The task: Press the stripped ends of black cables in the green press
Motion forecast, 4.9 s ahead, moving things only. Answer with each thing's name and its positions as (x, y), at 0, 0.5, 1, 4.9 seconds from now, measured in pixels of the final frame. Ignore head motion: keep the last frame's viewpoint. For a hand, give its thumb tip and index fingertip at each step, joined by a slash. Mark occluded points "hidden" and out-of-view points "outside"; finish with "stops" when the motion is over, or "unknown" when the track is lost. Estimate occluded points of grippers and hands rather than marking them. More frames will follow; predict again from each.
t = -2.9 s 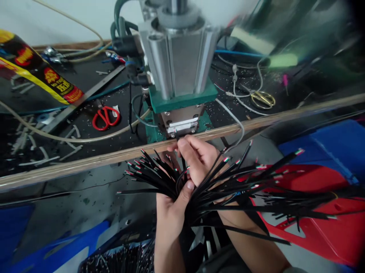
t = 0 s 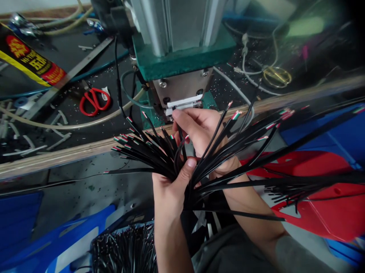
bundle of black cables with stripped ends: (189, 176) (190, 175) (194, 179) (193, 189)
left hand: (195, 158)/(188, 157) (197, 158)/(189, 160) (193, 159)/(182, 147) (191, 167)/(184, 160)

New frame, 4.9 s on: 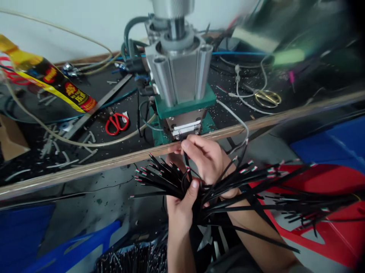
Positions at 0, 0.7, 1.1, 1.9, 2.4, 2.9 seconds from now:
bundle of black cables with stripped ends: (197, 197) (206, 197) (204, 196) (192, 191) stops
left hand: (195, 178)/(189, 172) (199, 180)/(199, 180) (198, 178)/(193, 175) (191, 175)/(188, 176) stops
right hand: (180, 137)/(178, 155) (197, 154)/(197, 172) (190, 139)/(191, 156) (174, 132)/(185, 151) (180, 130)/(183, 149) unknown

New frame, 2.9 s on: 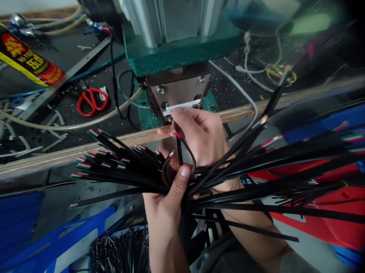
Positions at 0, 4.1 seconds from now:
left hand: (186, 169)/(179, 166) (198, 171)/(191, 171)

